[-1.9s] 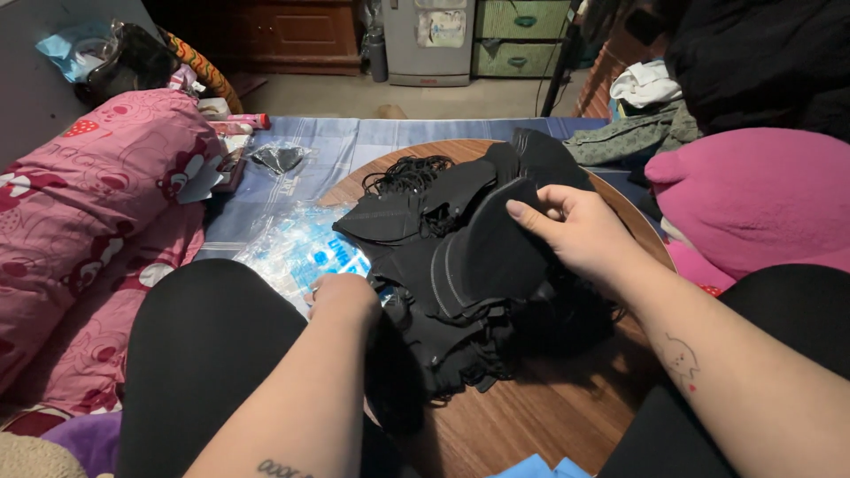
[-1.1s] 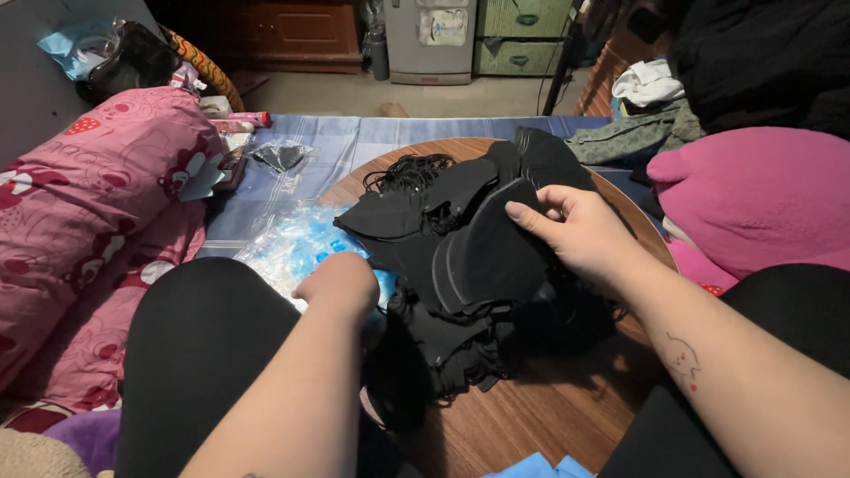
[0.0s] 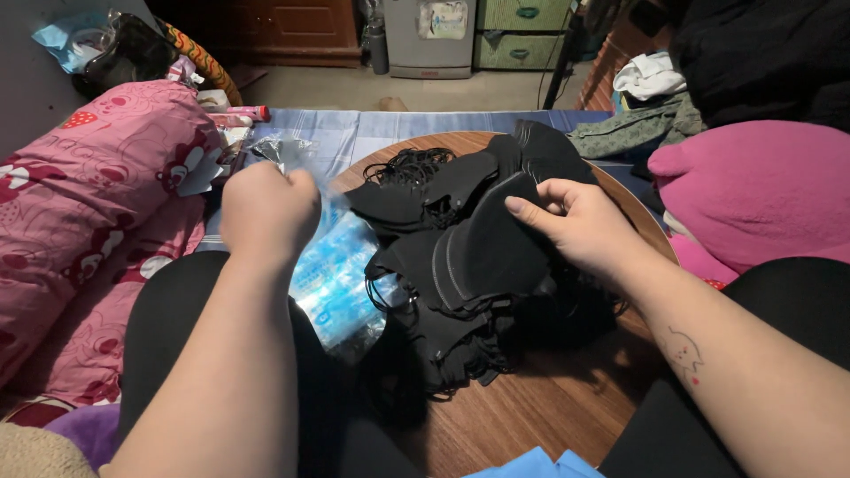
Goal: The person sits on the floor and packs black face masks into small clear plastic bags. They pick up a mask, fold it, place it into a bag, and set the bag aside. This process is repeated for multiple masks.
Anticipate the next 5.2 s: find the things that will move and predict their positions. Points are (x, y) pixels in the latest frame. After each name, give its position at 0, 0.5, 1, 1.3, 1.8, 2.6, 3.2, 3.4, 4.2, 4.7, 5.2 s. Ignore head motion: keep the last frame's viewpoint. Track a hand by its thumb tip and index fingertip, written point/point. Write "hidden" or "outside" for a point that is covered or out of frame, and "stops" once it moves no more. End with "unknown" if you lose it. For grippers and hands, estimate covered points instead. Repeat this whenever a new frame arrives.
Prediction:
black face mask: (505, 242) (486, 268) (477, 293) (478, 292) (483, 271) (507, 232) (506, 222) (508, 219) (499, 256) (486, 263) (496, 280)
clear plastic bag with blue print: (316, 212) (390, 228) (428, 262) (393, 252) (422, 200) (484, 151) (472, 135) (472, 123) (423, 190) (476, 186) (466, 211)
left hand: (291, 188)/(288, 201) (421, 222)/(398, 230) (446, 261)/(433, 273) (309, 248)/(302, 248) (327, 284)/(301, 270) (315, 272)/(295, 267) (390, 186)/(391, 213) (428, 180)/(427, 215) (370, 164)/(390, 159) (458, 199)/(473, 214) (475, 217)/(488, 227)
right hand: (509, 205)/(515, 212) (490, 266)/(487, 244) (472, 286)/(460, 272) (468, 277)/(467, 265) (475, 240)/(480, 236) (523, 193)/(530, 204) (518, 170)/(522, 191) (521, 164)/(518, 184) (497, 218)/(503, 236) (481, 231)/(476, 219) (492, 266)/(482, 226)

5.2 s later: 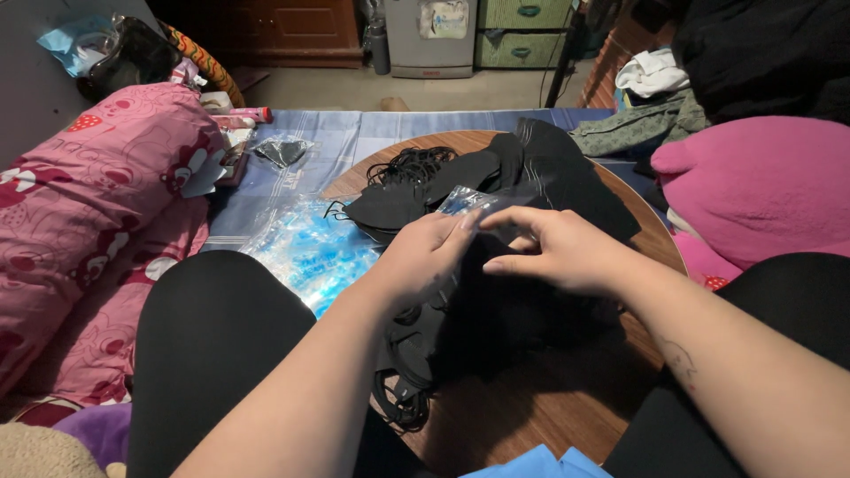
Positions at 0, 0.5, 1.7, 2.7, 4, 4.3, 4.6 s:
black face mask: (498, 279) (516, 279) (504, 241) (511, 219) (489, 239) (485, 239) (483, 228)
clear plastic bag with blue print: (467, 210) (486, 209) (484, 207) (491, 196) (516, 241) (515, 243) (509, 232)
left hand: (477, 216)/(490, 226) (485, 212)/(501, 212) (475, 209)/(489, 209) (538, 230)/(556, 211) (450, 197)/(442, 207) (466, 215)/(459, 220) (453, 197)/(448, 208)
right hand: (494, 265)/(484, 225) (495, 235)/(489, 250) (516, 210)/(520, 227) (514, 207)/(510, 204) (482, 218)/(487, 219) (486, 227)/(491, 226) (506, 193)/(515, 207)

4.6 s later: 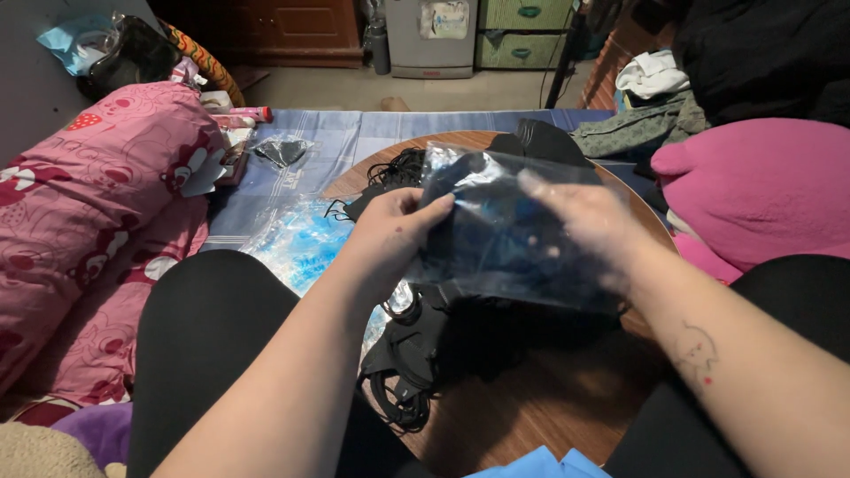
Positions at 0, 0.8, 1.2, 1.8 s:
black face mask: (485, 228) (493, 186) (496, 219) (486, 211)
clear plastic bag with blue print: (511, 232) (490, 182) (499, 205) (476, 204)
left hand: (455, 197)/(449, 208) (460, 202)/(451, 202) (444, 171)/(453, 187) (459, 202)/(441, 198)
right hand: (508, 194)/(517, 207) (505, 197)/(499, 188) (516, 222)/(515, 203) (516, 228)/(507, 227)

